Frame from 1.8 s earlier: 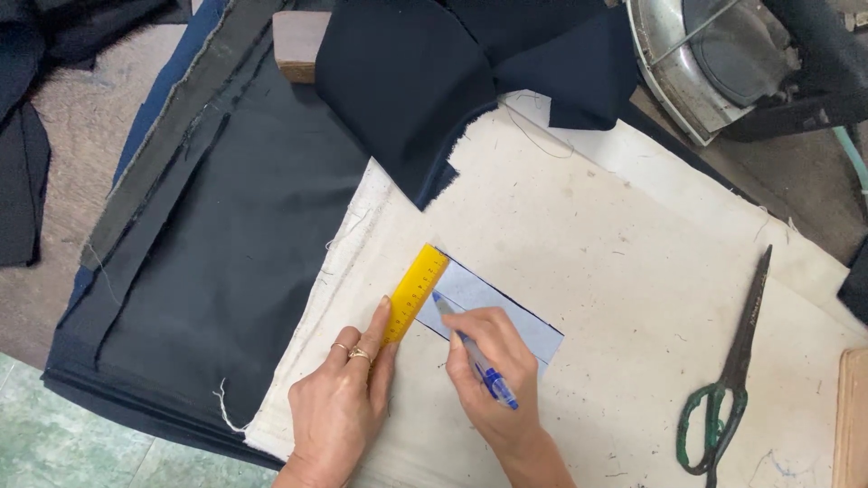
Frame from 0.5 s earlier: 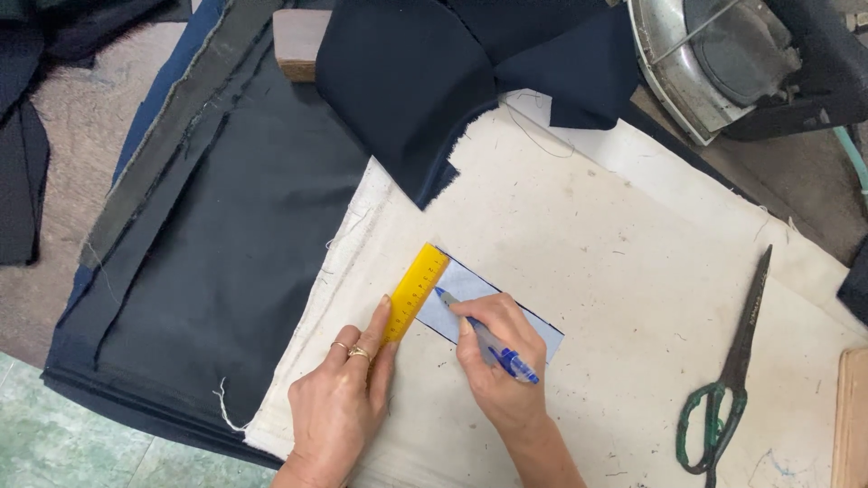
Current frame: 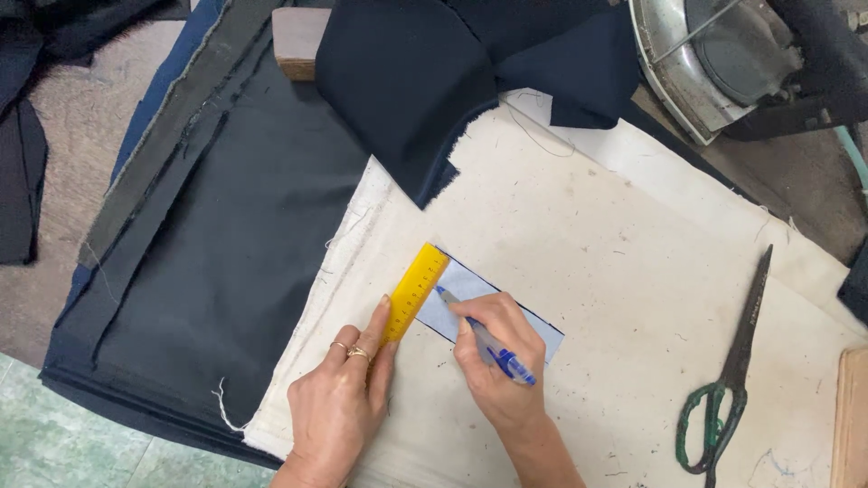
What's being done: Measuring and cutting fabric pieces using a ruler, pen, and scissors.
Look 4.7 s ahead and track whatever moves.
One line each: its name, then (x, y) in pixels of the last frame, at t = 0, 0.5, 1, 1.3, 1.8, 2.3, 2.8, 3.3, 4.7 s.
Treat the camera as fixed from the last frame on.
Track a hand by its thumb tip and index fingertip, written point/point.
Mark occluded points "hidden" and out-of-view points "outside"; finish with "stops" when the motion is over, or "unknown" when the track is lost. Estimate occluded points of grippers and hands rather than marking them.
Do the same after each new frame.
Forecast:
yellow ruler: (412, 294) (411, 293) (410, 294) (411, 294) (380, 326) (467, 361) (470, 361) (458, 356) (506, 374)
blue ballpoint pen: (486, 336) (477, 347) (489, 333) (484, 345) (619, 396) (629, 403) (621, 405) (621, 404) (636, 414)
left hand: (391, 345)/(379, 299) (391, 346)/(379, 299) (389, 345)/(378, 299) (392, 349)/(380, 300) (371, 363)/(357, 319) (444, 405)/(441, 359) (444, 405)/(443, 357) (435, 399)/(433, 349) (482, 419)/(481, 376)
right hand: (465, 322)/(452, 313) (457, 334)/(444, 324) (466, 318)/(454, 311) (456, 330)/(444, 323) (606, 382)/(598, 354) (615, 380)/(611, 357) (608, 379)/(595, 366) (608, 379)/(596, 359) (617, 388)/(601, 383)

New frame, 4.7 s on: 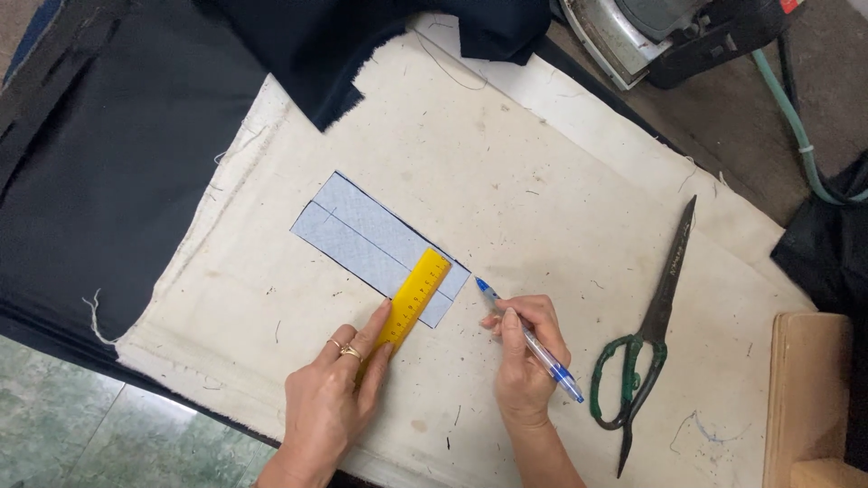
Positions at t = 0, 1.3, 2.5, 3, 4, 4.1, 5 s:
blue ballpoint pen: (529, 339) (535, 336) (494, 340) stops
right hand: (512, 312)/(498, 310) (508, 314)/(500, 299) (466, 320)/(461, 303) (469, 317)/(464, 302) (465, 318)/(459, 304) (469, 314)/(463, 300) (465, 315)/(455, 307)

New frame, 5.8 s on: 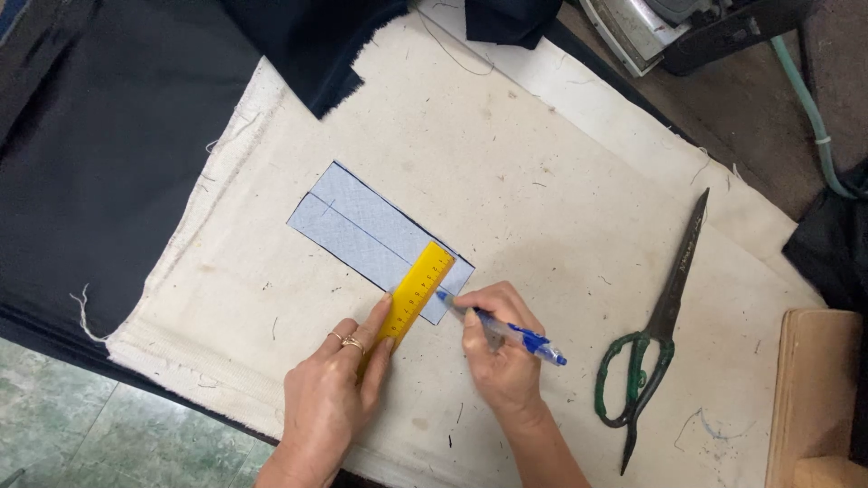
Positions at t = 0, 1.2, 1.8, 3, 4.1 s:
yellow ruler: (414, 297) (414, 297) (413, 298) (413, 298) (172, 383)
blue ballpoint pen: (500, 328) (506, 325) (501, 330) (504, 328) (569, 352)
left hand: (384, 344)/(380, 297) (386, 345)/(382, 298) (386, 346)/(383, 298) (386, 345)/(383, 297) (357, 368)/(386, 350)
right hand: (468, 312)/(457, 303) (475, 304)/(464, 296) (468, 313)/(456, 306) (469, 311)/(457, 305) (553, 331)/(551, 304)

